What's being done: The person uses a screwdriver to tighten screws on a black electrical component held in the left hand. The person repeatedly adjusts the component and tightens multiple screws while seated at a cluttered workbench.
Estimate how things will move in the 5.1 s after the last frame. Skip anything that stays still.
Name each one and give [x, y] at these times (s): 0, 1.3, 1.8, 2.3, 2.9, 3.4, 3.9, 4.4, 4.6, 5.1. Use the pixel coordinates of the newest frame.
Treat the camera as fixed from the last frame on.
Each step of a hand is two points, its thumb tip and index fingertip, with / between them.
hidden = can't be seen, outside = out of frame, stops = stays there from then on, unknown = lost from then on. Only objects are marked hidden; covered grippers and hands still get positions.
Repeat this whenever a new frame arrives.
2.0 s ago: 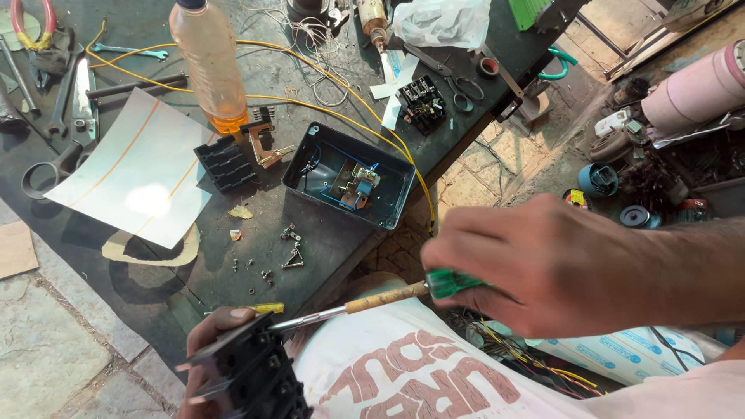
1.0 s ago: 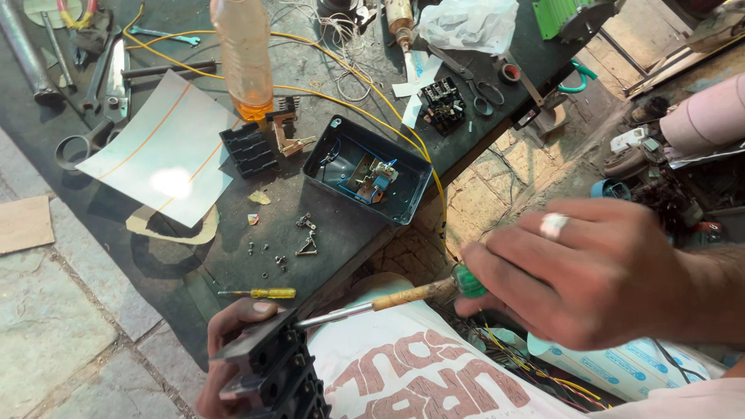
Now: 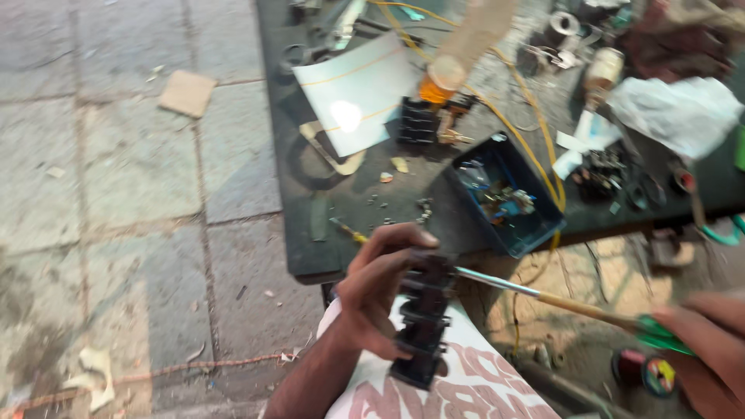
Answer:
black plastic terminal block: [424, 318] [422, 305] [419, 306] [427, 315] [422, 299] [362, 277] [360, 279] [365, 283] [367, 285] [333, 291]
long green-handled screwdriver: [600, 313] hidden hidden [606, 229] [602, 219] [581, 244] [586, 306] [575, 307] [567, 307] [509, 296]
left hand: [429, 368]/[419, 259] [431, 364]/[400, 267] [424, 363]/[398, 265] [431, 366]/[408, 265] [426, 356]/[400, 258] [374, 356]/[364, 235] [358, 352]/[384, 242] [367, 355]/[382, 245] [372, 357]/[383, 249] [304, 275]/[316, 249]

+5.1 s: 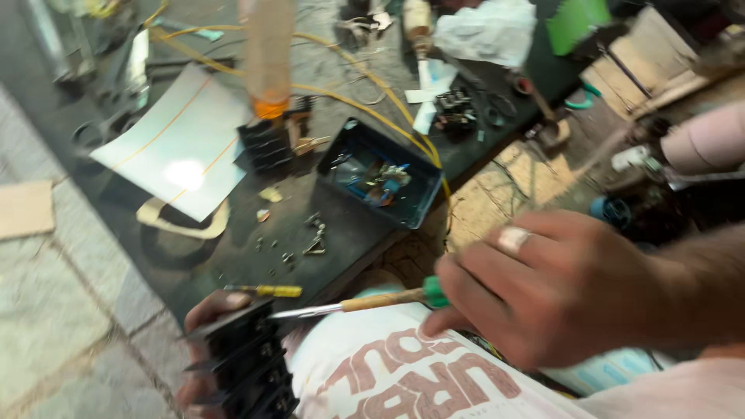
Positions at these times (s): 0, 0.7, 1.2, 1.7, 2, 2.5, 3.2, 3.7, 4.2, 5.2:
black plastic terminal block: [242, 367] [260, 356] [309, 348] [319, 342] [324, 345] [265, 388] [266, 387] [271, 386] [279, 395] [283, 393]
long green-handled screwdriver: [396, 298] [410, 284] [479, 245] [510, 213] [500, 214] [411, 295] [417, 297] [420, 293] [426, 301] [429, 293]
left hand: [197, 374]/[206, 332] [252, 324]/[260, 297] [348, 392]/[293, 288] [339, 381]/[296, 291] [337, 382]/[300, 296] [269, 394]/[239, 347] [231, 368]/[246, 321] [252, 372]/[248, 331] [289, 392]/[241, 355] outside/[242, 357]
right hand: [438, 317]/[453, 260] [441, 292]/[457, 246] [519, 258]/[513, 213] [558, 231]/[542, 213] [536, 223]/[520, 185] [452, 314]/[457, 267] [462, 302]/[469, 257] [461, 306]/[460, 259] [483, 305]/[472, 265] [476, 306]/[470, 257]

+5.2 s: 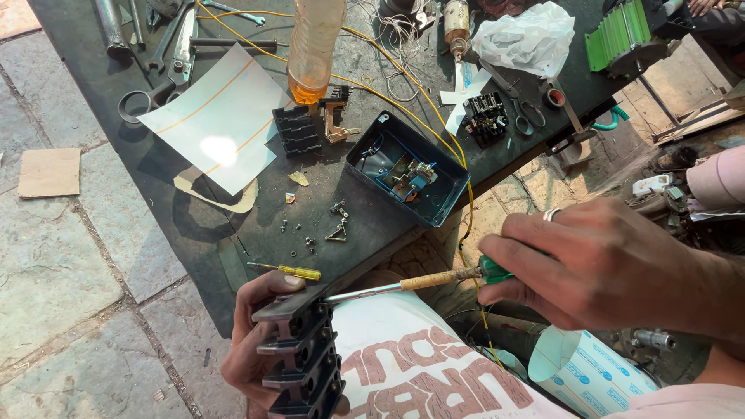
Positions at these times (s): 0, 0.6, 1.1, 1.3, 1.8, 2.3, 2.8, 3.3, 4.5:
black plastic terminal block: [300, 355] [297, 354] [301, 348] [298, 347] [314, 325] [376, 301] [371, 290] [369, 282] [382, 277]
long green-handled screwdriver: [449, 276] [441, 275] [447, 265] [444, 263] [437, 218] [380, 199] [374, 178] [378, 168] [399, 162]
left hand: [342, 397]/[264, 316] [350, 391]/[283, 296] [350, 383]/[277, 302] [352, 376]/[298, 292] [341, 365]/[301, 274] [371, 330]/[328, 278] [345, 317]/[319, 298] [335, 310]/[319, 291] [345, 308]/[330, 300]
right hand: [496, 293]/[495, 244] [496, 277]/[485, 247] [496, 272]/[484, 236] [490, 279]/[482, 226] [465, 230]/[456, 202] [377, 259]/[384, 221] [372, 250]/[376, 213] [377, 241]/[376, 203] [400, 222]/[388, 197]

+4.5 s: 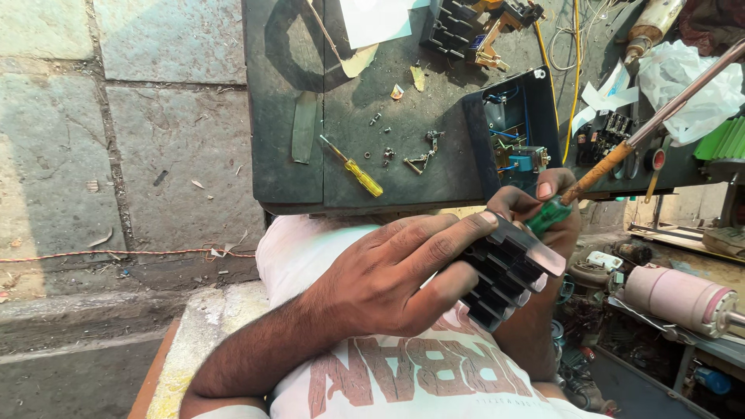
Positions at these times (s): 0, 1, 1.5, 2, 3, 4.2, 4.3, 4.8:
black plastic terminal block: [504, 271] [500, 264] [462, 261] [456, 283] [351, 263] [266, 179] [280, 184] [309, 178]
long green-handled screwdriver: [603, 166] [578, 151] [573, 179] [561, 189] [547, 183] [404, 105] [434, 106] [431, 170]
left hand: [457, 282]/[456, 269] [454, 272]/[475, 239] [434, 275]/[448, 218] [440, 267]/[420, 248] [404, 305]/[360, 176] [221, 257]/[293, 154] [233, 258]/[302, 152] [279, 234]/[320, 170]
right hand: [543, 222]/[544, 186] [515, 224]/[523, 181] [494, 230]/[530, 193] [499, 256]/[525, 220] [523, 230]/[541, 199] [390, 126]/[411, 113] [396, 132]/[421, 122] [369, 186]/[415, 178]

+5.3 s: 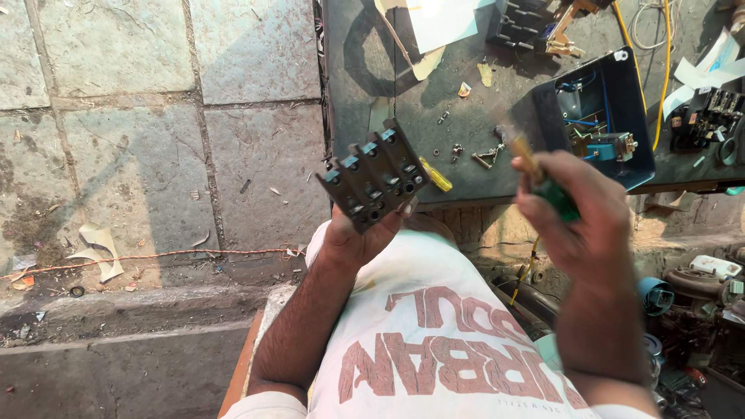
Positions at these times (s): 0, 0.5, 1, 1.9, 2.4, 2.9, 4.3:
black plastic terminal block: [372, 176] [371, 180] [374, 178] [386, 202] [382, 198] [361, 219] [370, 229]
long green-handled screwdriver: [529, 161] [554, 226] [550, 236] [528, 263] [520, 254] [519, 265] [548, 295]
left hand: [348, 196]/[390, 153] [340, 240]/[397, 154] [339, 237]/[392, 164] [371, 274]/[396, 182] [366, 270]/[380, 181] [359, 279]/[380, 180] [367, 297]/[359, 197]
right hand: [511, 197]/[525, 163] [580, 250]/[611, 214] [597, 274]/[616, 242] [621, 331]/[598, 291] [579, 296]/[597, 260] [546, 319]/[588, 299] [605, 355]/[638, 330]

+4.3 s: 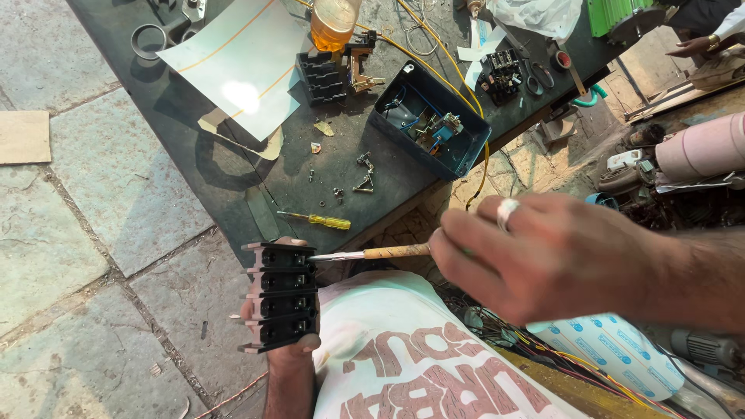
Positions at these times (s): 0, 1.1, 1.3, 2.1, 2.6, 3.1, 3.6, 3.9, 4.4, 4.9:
black plastic terminal block: [283, 296] [290, 290] [293, 292] [295, 295] [293, 286] [292, 291] [284, 301] [291, 294] [311, 286] [306, 284]
long green-handled screwdriver: [407, 250] [406, 239] [412, 248] [417, 245] [411, 240] [404, 240] [403, 244] [408, 246] [428, 242] [419, 246]
left hand: [313, 352]/[261, 277] [326, 338]/[286, 259] [329, 341]/[287, 261] [340, 340]/[269, 284] [338, 332]/[264, 273] [336, 335]/[270, 260] [332, 340]/[271, 262] [334, 343]/[271, 265] [359, 341]/[291, 261] [347, 338]/[292, 256]
right hand: [468, 264]/[465, 233] [458, 243]/[458, 215] [451, 270]/[465, 235] [456, 255]/[462, 220] [458, 255]/[461, 216] [439, 263]/[443, 221] [443, 257]/[441, 224] [453, 263]/[443, 224] [463, 256]/[465, 229] [483, 260]/[466, 225]

